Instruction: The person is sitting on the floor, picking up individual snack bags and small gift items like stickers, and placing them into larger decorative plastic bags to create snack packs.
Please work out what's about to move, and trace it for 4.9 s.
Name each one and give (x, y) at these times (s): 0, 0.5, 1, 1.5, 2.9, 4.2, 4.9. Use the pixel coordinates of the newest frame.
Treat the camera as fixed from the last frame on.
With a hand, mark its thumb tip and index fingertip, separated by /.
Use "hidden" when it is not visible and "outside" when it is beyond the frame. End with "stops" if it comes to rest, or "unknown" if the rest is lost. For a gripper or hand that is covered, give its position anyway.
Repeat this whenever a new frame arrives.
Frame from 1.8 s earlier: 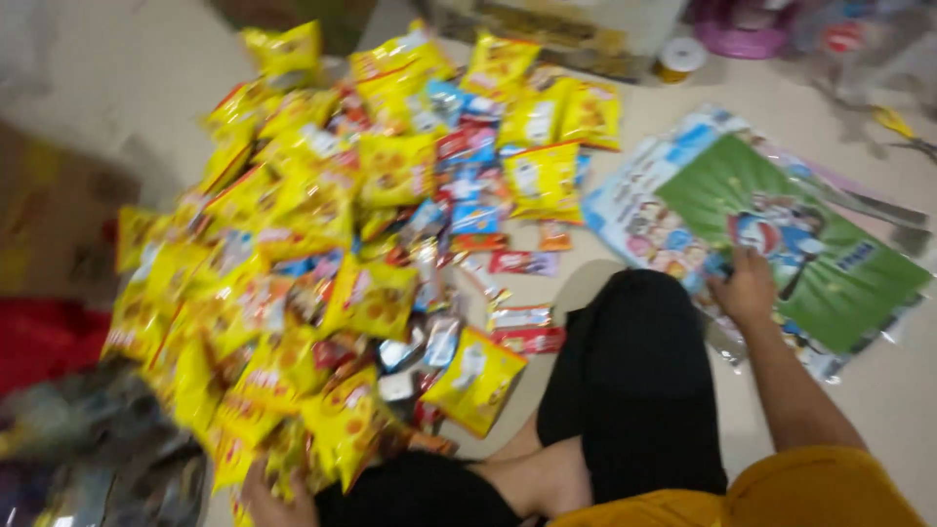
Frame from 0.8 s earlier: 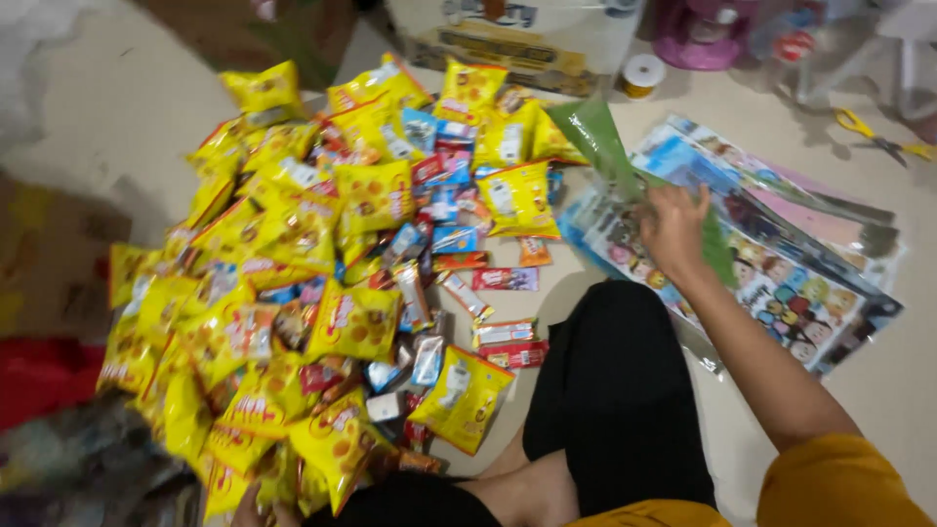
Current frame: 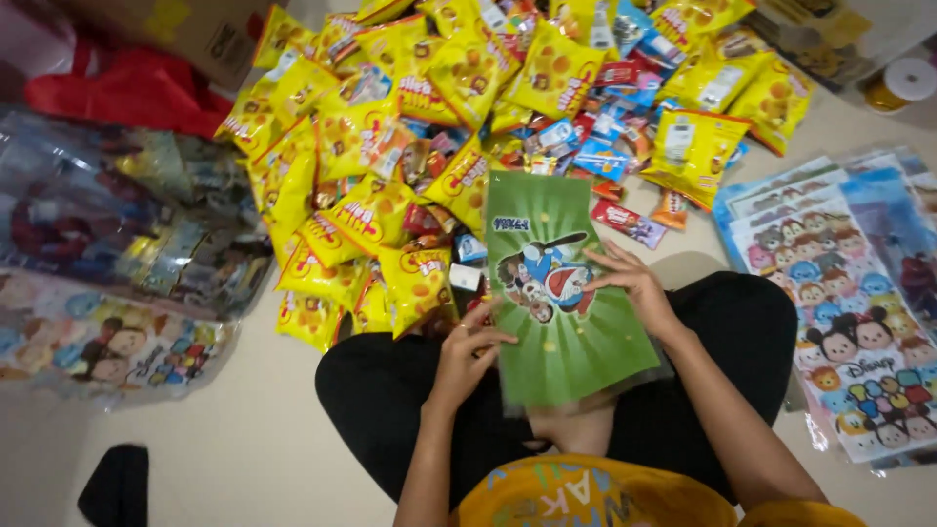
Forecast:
green Doraemon plastic bag: (559, 293) (534, 252) (544, 256) (543, 252) (556, 246) (568, 259) (576, 266)
small blue milk carton: (600, 160) (600, 160) (600, 160) (600, 160) (600, 160) (546, 295) (561, 338)
left hand: (500, 348)/(516, 341) (493, 330)/(485, 326) (502, 328)/(482, 292) (557, 333)/(553, 324) (504, 333)/(527, 298) (549, 353)/(529, 301) (530, 345)/(539, 291)
right hand: (597, 285)/(584, 289) (592, 324)/(592, 316) (583, 339)/(583, 314) (581, 335)/(575, 322) (605, 185)/(605, 171) (550, 319)/(548, 292) (583, 350)/(575, 315)

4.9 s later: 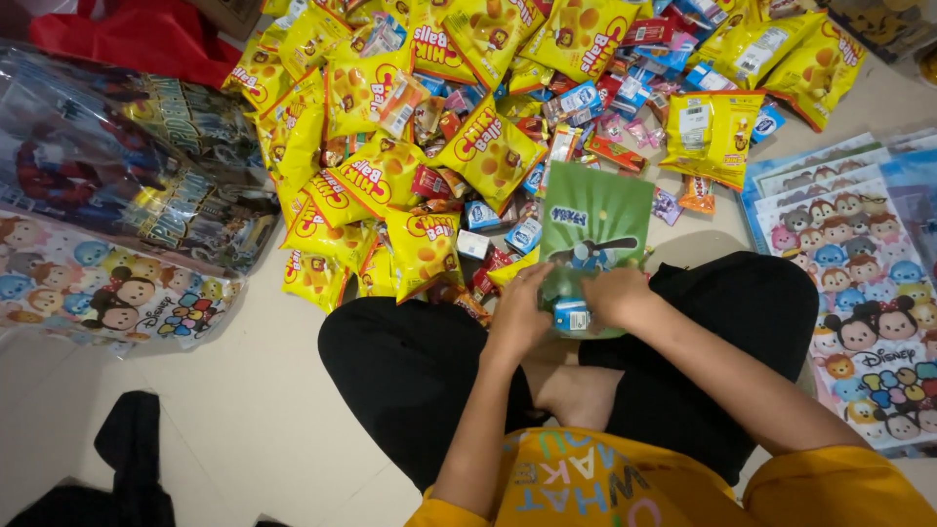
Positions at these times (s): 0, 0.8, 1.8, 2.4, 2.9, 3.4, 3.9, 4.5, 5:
green Doraemon plastic bag: (593, 242) (578, 177) (558, 176) (551, 191) (545, 193) (551, 194) (551, 186) (546, 189) (549, 193)
small blue milk carton: (571, 315) (590, 238) (573, 235) (561, 248) (555, 258) (564, 254) (568, 249) (563, 251) (564, 258)
long orange wafer packet: (615, 152) (615, 152) (615, 152) (654, 119) (576, 228) (566, 226) (571, 219) (564, 220) (557, 235)
red and lilac snack packet: (666, 206) (666, 206) (666, 206) (666, 206) (666, 206) (666, 206) (629, 194) (652, 215) (589, 223)
left hand: (540, 320)/(553, 266) (559, 251)/(557, 196) (531, 265)/(532, 201) (525, 267)/(522, 209) (526, 273)/(522, 215) (529, 276)/(529, 215) (530, 275)/(530, 214) (525, 276)/(525, 214) (527, 278)/(523, 217)
right hand: (593, 328)/(587, 292) (605, 252)/(599, 200) (630, 175)/(633, 146) (647, 143)/(649, 148) (565, 249)/(564, 228) (666, 173)/(651, 163) (622, 212)/(633, 176) (646, 209)/(655, 192) (616, 216)/(618, 204)

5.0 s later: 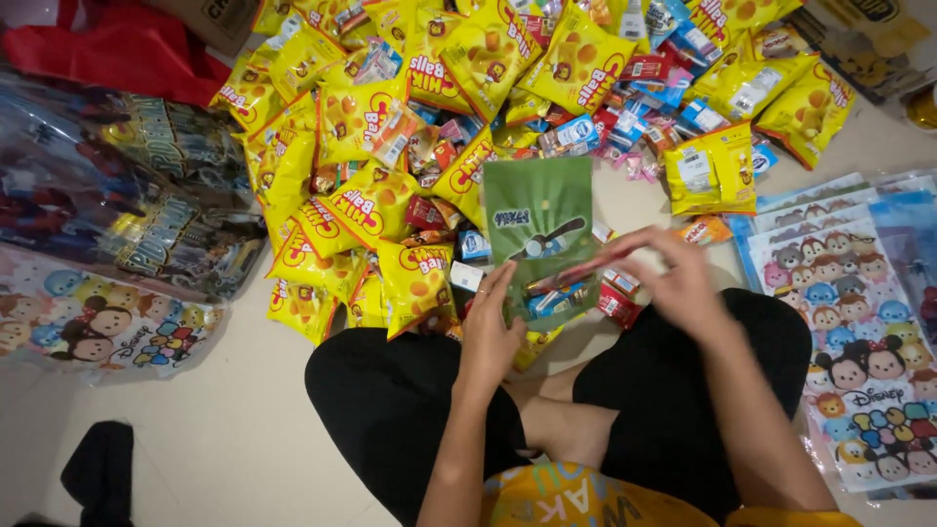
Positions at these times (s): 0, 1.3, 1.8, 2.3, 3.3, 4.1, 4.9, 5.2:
green Doraemon plastic bag: (542, 237) (535, 254) (586, 242) (584, 235) (583, 231) (578, 217) (578, 208) (573, 220)
small blue milk carton: (556, 303) (550, 314) (584, 314) (584, 303) (586, 305) hidden (574, 286) (570, 300)
long orange wafer packet: (550, 284) (552, 290) (584, 290) (589, 278) (588, 280) hidden hidden hidden
red and lilac snack packet: (583, 269) (556, 297) (581, 301) (593, 285) (593, 298) hidden hidden hidden
small orange snack packet: (704, 230) (704, 230) (704, 230) (704, 230) (607, 252) (573, 255) (583, 263) (580, 281)
small pink candy: hidden hidden hidden hidden (658, 183) (642, 162) (631, 220) (576, 267)
left hand: (519, 323)/(515, 261) (526, 337)/(531, 277) (547, 325)/(566, 270) (546, 319)/(559, 259) (546, 302)/(554, 251) (525, 285)/(529, 231) (547, 293)/(552, 239) (546, 305)/(552, 251)
right hand: (610, 263)/(612, 251) (583, 292)/(575, 289) (626, 295)/(594, 272) (645, 253)/(638, 236) (614, 267)/(625, 241) (639, 203)/(638, 168) (620, 236)/(625, 212) (585, 275)/(588, 262)

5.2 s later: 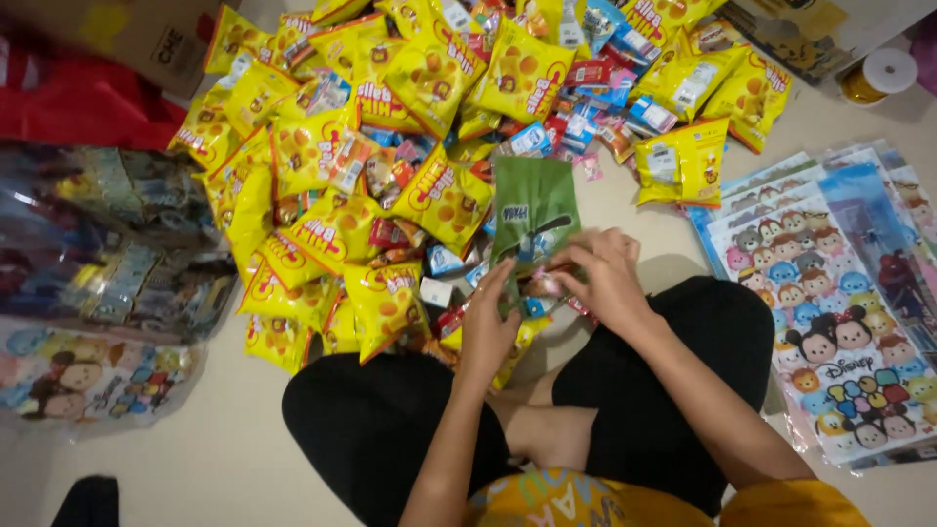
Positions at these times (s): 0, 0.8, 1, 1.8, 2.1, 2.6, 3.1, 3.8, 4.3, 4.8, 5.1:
green Doraemon plastic bag: (533, 227) (514, 248) (509, 242) (519, 236) (529, 228) (529, 240) (520, 241) (519, 274) (497, 263) (508, 257) (523, 271)
small orange snack packet: (545, 287) (559, 279) (560, 281) (555, 274) (561, 279) (560, 276) (555, 274) hidden hidden hidden hidden
small brown snack packet: hidden hidden (386, 258) (374, 255) (540, 277) hidden hidden hidden hidden hidden hidden
yellow Chiki Balls bag: (384, 305) (384, 305) (384, 305) (384, 305) (384, 305) (384, 305) (384, 305) (384, 305) (389, 308) (359, 258) (437, 129)
left hand: (516, 313)/(515, 259) (421, 299)/(419, 276) (427, 268)/(429, 246) (421, 259)/(423, 248) (538, 268)/(543, 261) (423, 252)/(430, 235) (415, 297)/(373, 280) (496, 285)/(485, 279) (343, 259)/(314, 241) (312, 288)/(307, 275) (362, 234)/(323, 182)
right hand: (552, 280)/(553, 266) (594, 270)/(574, 251) (595, 271)/(573, 250) (588, 263)/(567, 246) (590, 265)/(568, 249) (589, 266)/(572, 249) (584, 260)/(565, 243) (608, 241)/(563, 201) (598, 221)/(551, 174) stops

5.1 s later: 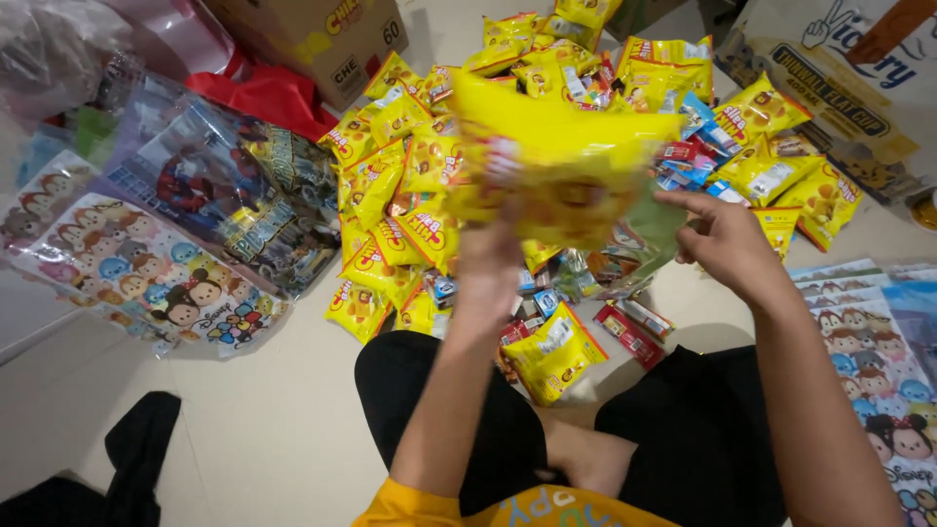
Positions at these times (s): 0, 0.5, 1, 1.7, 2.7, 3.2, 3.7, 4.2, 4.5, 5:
green Doraemon plastic bag: (630, 252) (640, 262) (641, 248) (356, 236) (147, 287) (180, 284) stops
Disney Tsum Tsum plastic bag: (873, 395) (873, 395) (873, 395) (873, 395) (873, 395) (873, 395) (873, 395) (873, 395) outside (930, 428)
yellow Chiki Balls bag: (559, 158) (596, 210) (637, 237) hidden hidden hidden hidden hidden hidden hidden
left hand: (520, 197)/(494, 161) (593, 232)/(562, 194) (577, 245)/(571, 233) (275, 194)/(262, 200) (156, 332)/(130, 326) (273, 333)/(250, 311) (348, 343)/(324, 324) (417, 336)/(422, 326) (418, 319)/(421, 314) (406, 322)/(406, 321)
right hand: (690, 236)/(655, 197) (696, 241)/(664, 197) (713, 235)/(672, 206) (701, 212)/(695, 203) unknown

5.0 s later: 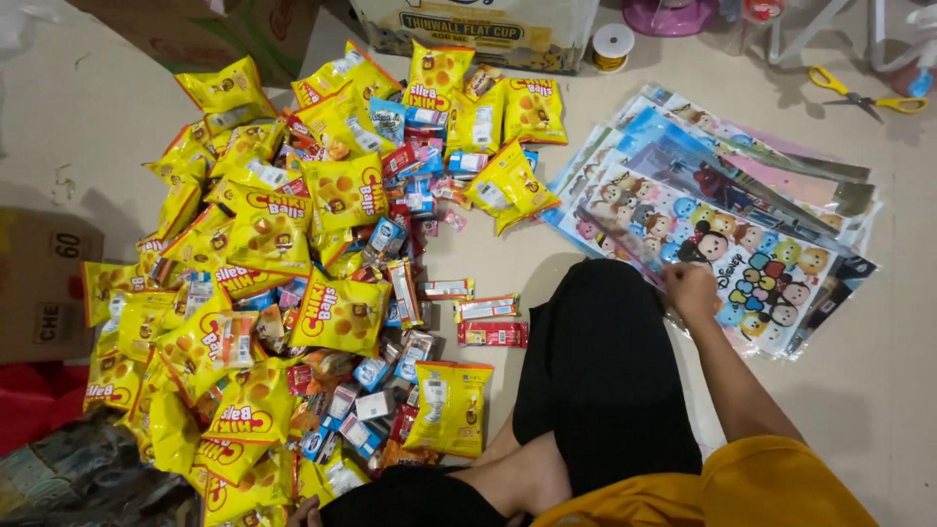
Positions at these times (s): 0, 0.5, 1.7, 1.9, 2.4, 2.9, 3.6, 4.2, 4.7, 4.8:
Disney Tsum Tsum plastic bag: (710, 261) (670, 221) (351, 453) (335, 433) (371, 405) (361, 426) (357, 432) (345, 430) (336, 378) (330, 362)
left hand: (311, 497)/(314, 492) (305, 504)/(307, 494) (431, 455)/(424, 448) (428, 447)/(420, 435) (441, 428)/(422, 425) (436, 431)/(422, 416) (420, 425)/(418, 435) (426, 445)/(429, 412) (426, 437)/(427, 395) (420, 434)/(427, 385)
right hand: (665, 269)/(663, 270) (664, 240)/(682, 229) (485, 406)/(447, 374) (476, 397)/(468, 388) (478, 387)/(481, 377) (478, 405)/(469, 381) (477, 412)/(462, 374) (498, 405)/(468, 381) (426, 253)/(426, 225) (418, 224)/(419, 194)

